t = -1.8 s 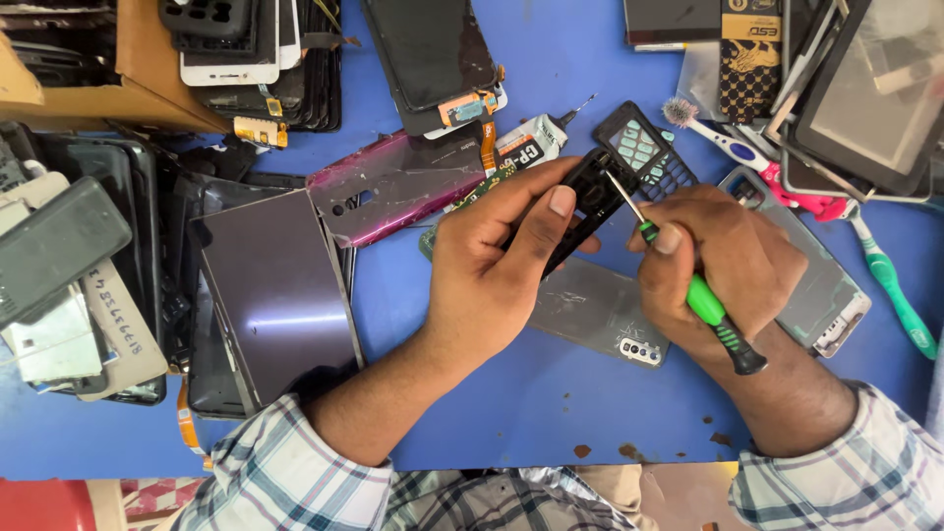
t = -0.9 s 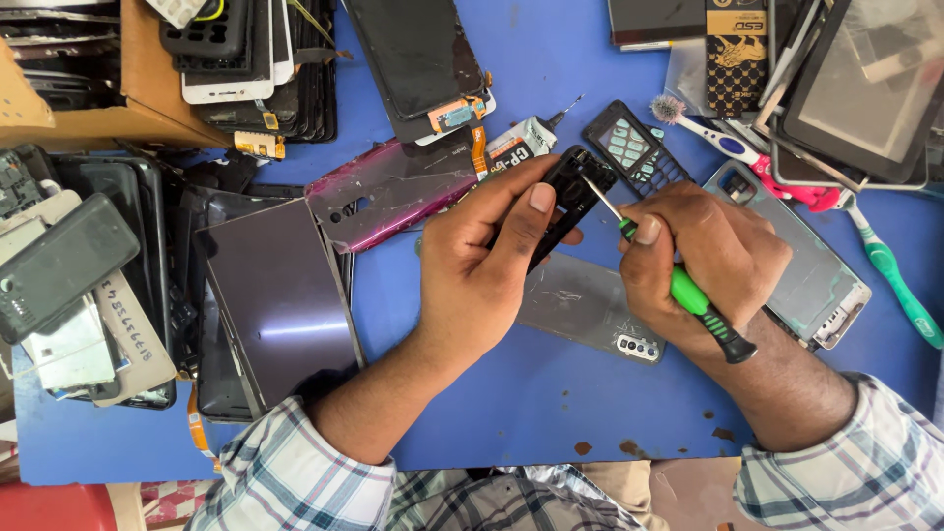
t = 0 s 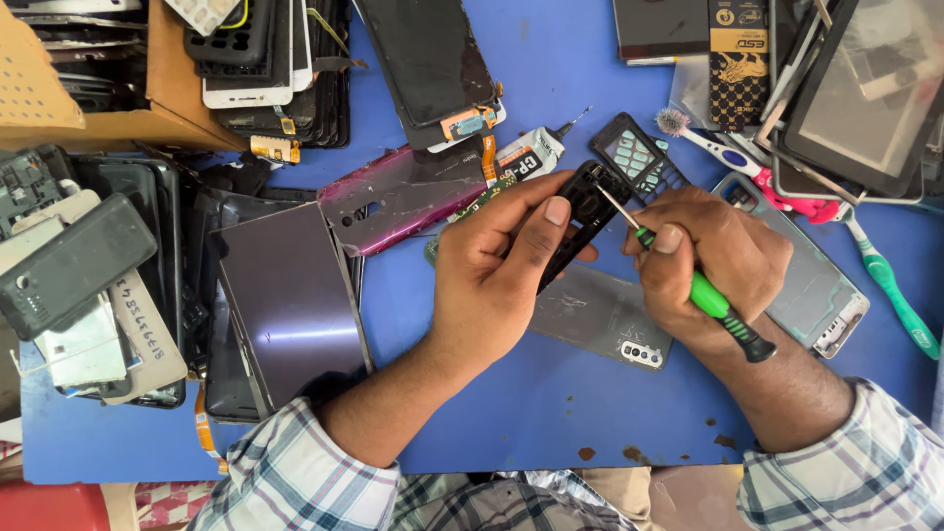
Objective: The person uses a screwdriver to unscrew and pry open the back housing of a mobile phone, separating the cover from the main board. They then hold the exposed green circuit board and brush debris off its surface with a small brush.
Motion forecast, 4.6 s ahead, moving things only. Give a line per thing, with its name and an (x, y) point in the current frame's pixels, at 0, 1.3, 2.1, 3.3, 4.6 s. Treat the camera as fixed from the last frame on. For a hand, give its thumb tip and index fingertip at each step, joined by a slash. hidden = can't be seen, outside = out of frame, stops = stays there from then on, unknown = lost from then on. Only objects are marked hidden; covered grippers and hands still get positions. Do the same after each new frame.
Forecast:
green and black screwdriver: (696, 286) (677, 312) (648, 299) (646, 329) (641, 325)
black phone housing: (580, 218) (551, 231) (535, 229) hidden (514, 307)
left hand: (559, 207)/(583, 178) (521, 217)/(552, 178) (513, 218)/(537, 182) (708, 252)/(692, 215) (571, 270)/(552, 219)
right hand: (666, 213)/(656, 218) (639, 231)/(643, 230) (611, 227)/(609, 227) (631, 282)/(654, 219) (621, 324)/(582, 319)

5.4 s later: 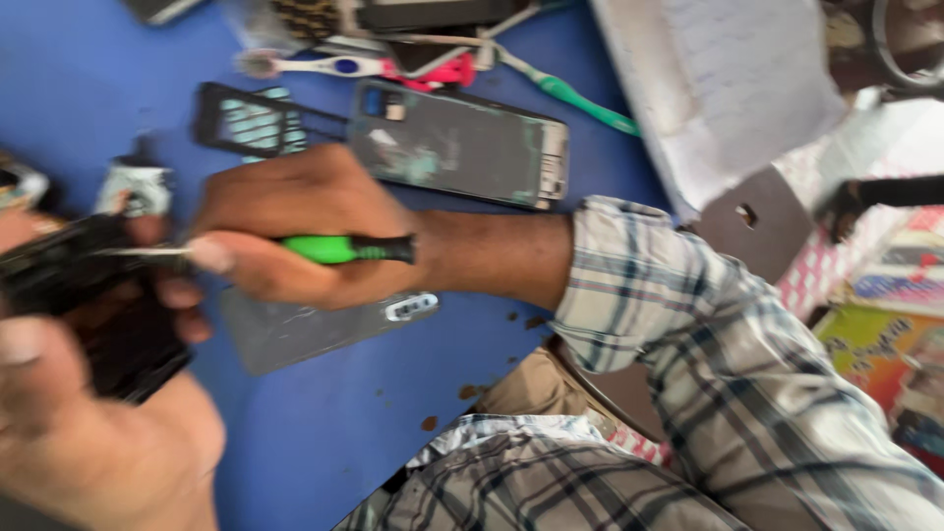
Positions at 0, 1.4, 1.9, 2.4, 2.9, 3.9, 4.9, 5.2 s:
green and black screwdriver: (295, 249) (232, 311) (228, 309) (259, 303) (243, 309) (121, 320) (242, 242) (220, 260)
black phone housing: (96, 310) (78, 283) (68, 291) (32, 306) (5, 298) outside (7, 237) (10, 248)
left hand: (67, 310)/(65, 224) outside/(18, 200) outside/(9, 201) outside outside outside outside (39, 274)/(12, 233)
right hand: (215, 257)/(221, 257) (175, 306)/(166, 263) (160, 301)/(141, 259) (158, 289)/(168, 268) (146, 285)/(146, 259) (10, 338)/outside (138, 221)/(142, 214) (111, 230)/(109, 212)

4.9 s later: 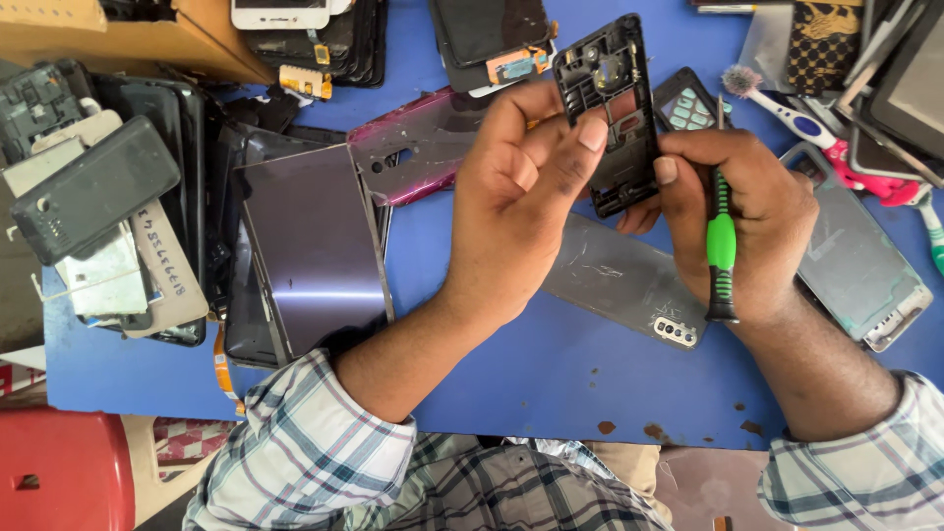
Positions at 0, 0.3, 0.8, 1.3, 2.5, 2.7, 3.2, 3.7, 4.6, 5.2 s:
green and black screwdriver: (721, 224) (730, 230) (802, 248) (694, 256) (683, 244) (692, 238) (685, 235) (696, 235) (730, 224) (730, 218)
black phone housing: (611, 115) (609, 123) (576, 102) (567, 106) (562, 102) (559, 102) (552, 95) (556, 88) (588, 105) (621, 128)
left hand: (585, 138)/(585, 112) (616, 152)/(615, 115) (586, 134)/(579, 116) (583, 125)/(580, 103) (579, 117)/(572, 119) (577, 115)/(582, 107) (563, 108)/(569, 110) (575, 107)/(566, 68) (597, 130)/(606, 100) (618, 157)/(629, 101)
right hand: (665, 158)/(664, 154) (681, 158)/(685, 146) (854, 206)/(710, 151) (650, 201)/(693, 174) (624, 208)/(659, 188) (634, 208)/(659, 188) (625, 200)/(642, 182) (628, 202)/(659, 184) (680, 185)/(718, 146) (679, 176)/(710, 151)

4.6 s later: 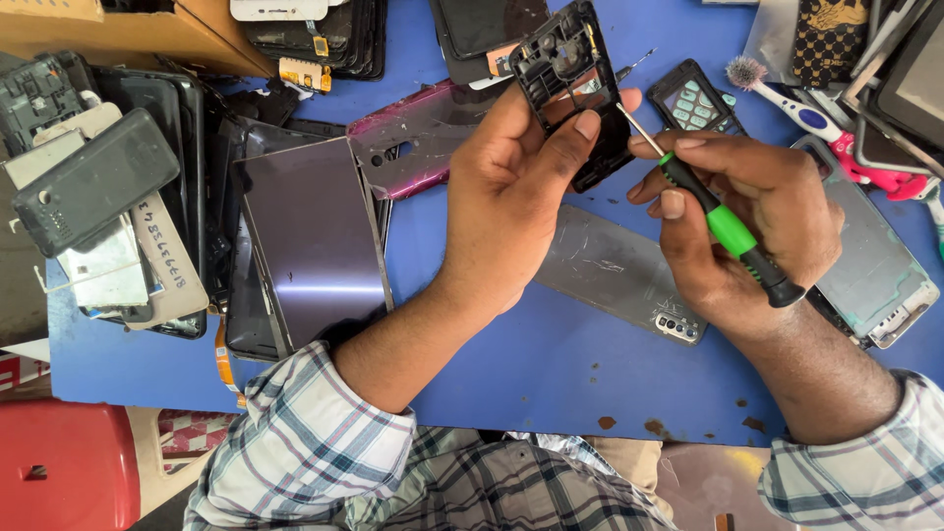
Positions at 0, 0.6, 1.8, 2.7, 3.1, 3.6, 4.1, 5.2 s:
green and black screwdriver: (718, 218) (719, 212) (744, 230) (729, 232) (718, 232) (743, 243) (747, 225) (741, 212)
black phone housing: (578, 97) (612, 121) (621, 139) (614, 139) (609, 138) (620, 140) (615, 137) (611, 138)
left hand: (587, 123)/(596, 93) (609, 150)/(620, 93) (624, 154)/(642, 143) (619, 140)/(642, 136) (612, 138)/(641, 125) (619, 145)/(643, 140) (622, 147)/(636, 75) (615, 153)/(623, 97)
right hand: (669, 179)/(707, 139) (668, 169)/(698, 144) (690, 184)/(730, 162) (675, 179)/(708, 163) (668, 187)/(696, 170) (683, 189)/(713, 173) (695, 169)/(724, 157) (687, 167)/(701, 147)

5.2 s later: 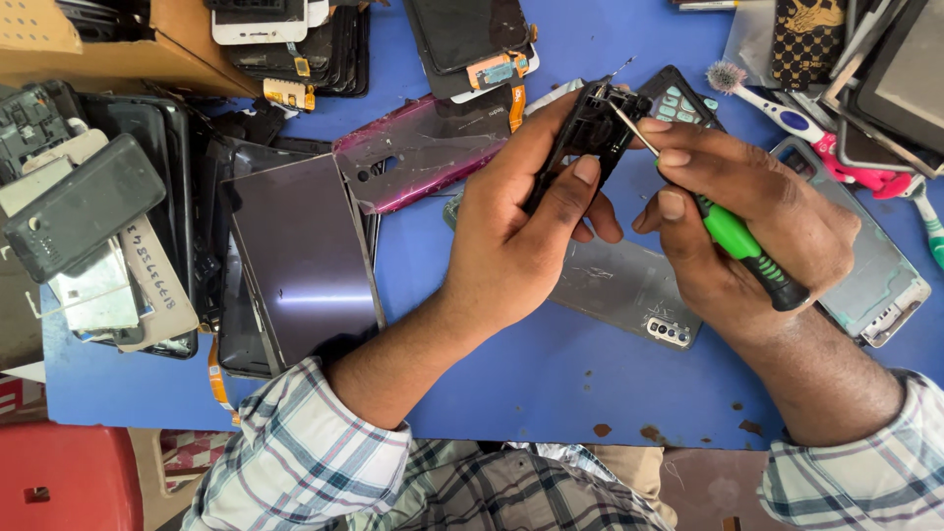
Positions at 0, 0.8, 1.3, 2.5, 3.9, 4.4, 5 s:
green and black screwdriver: (717, 221) (725, 224) (744, 218) (700, 242) (726, 219) (715, 229) (707, 233)
right hand: (662, 178)/(675, 158) (670, 172)/(680, 151) (684, 178)/(695, 151) (655, 177)/(666, 173) (672, 181)/(670, 161) (662, 182)/(663, 177) (663, 178)/(662, 176)

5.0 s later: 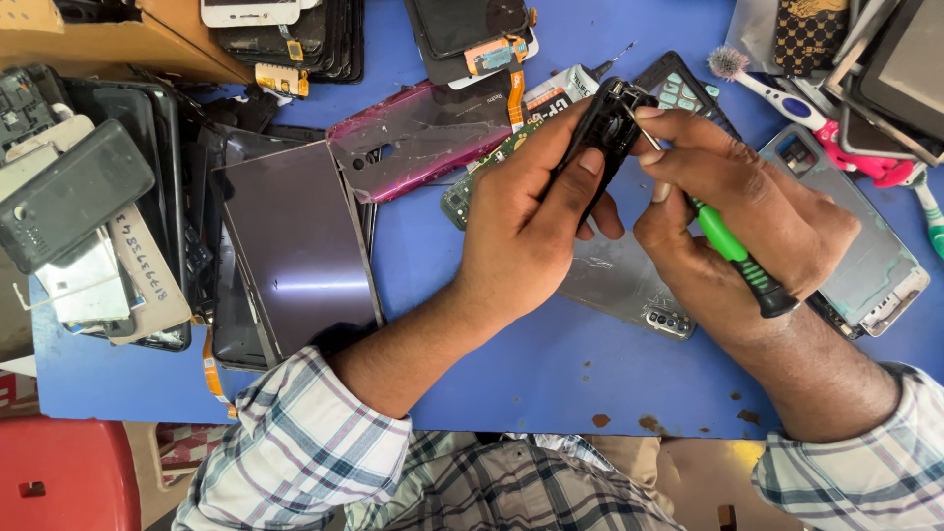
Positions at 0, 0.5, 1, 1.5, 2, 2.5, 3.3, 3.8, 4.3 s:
green and black screwdriver: (710, 221) (718, 208) (746, 205) (709, 231) (732, 230) (757, 230) (801, 234) (781, 163) (598, 198)
black phone housing: (599, 149) (588, 144) (595, 149) (596, 147) (605, 153) (618, 141) (575, 83) (538, 91) (480, 78)
green circuit board: (487, 167) (487, 167) (487, 167) (487, 167) (487, 167) (487, 167) hidden hidden (528, 166)
left hand: (594, 158)/(614, 96) (587, 153)/(604, 107) (586, 158)/(605, 106) (577, 151)/(602, 108) (567, 134)/(616, 89) (596, 145)/(624, 78) (563, 117)/(569, 45) (580, 115)/(523, 42) (533, 83)/(469, 49)
right hand: (665, 166)/(666, 163) (660, 153)/(653, 151) (678, 156)/(674, 151) (658, 173)/(672, 157) (646, 231)/(680, 146) (679, 217)/(713, 141) (763, 228)/(772, 134) (736, 157)/(765, 97) (554, 210)/(536, 172)

